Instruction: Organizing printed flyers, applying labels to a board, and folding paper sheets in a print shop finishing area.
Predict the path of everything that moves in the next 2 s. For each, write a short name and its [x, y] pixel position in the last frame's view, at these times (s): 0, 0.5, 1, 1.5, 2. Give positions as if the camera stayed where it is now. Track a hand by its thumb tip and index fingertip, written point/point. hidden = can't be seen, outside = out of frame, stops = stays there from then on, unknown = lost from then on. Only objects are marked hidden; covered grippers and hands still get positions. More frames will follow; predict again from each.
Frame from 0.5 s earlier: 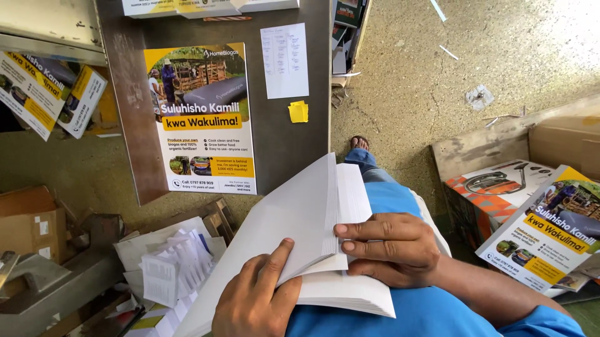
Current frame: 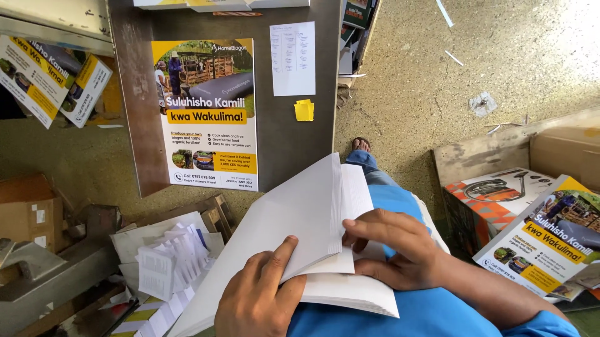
stack of white paper sheets: [292, 241] [284, 243] [283, 243] [282, 245] [277, 249]
right hand: [355, 270]/[349, 226] [354, 270]/[346, 242] [358, 269]/[348, 251] [355, 274]/[344, 235] [356, 271]/[340, 249]

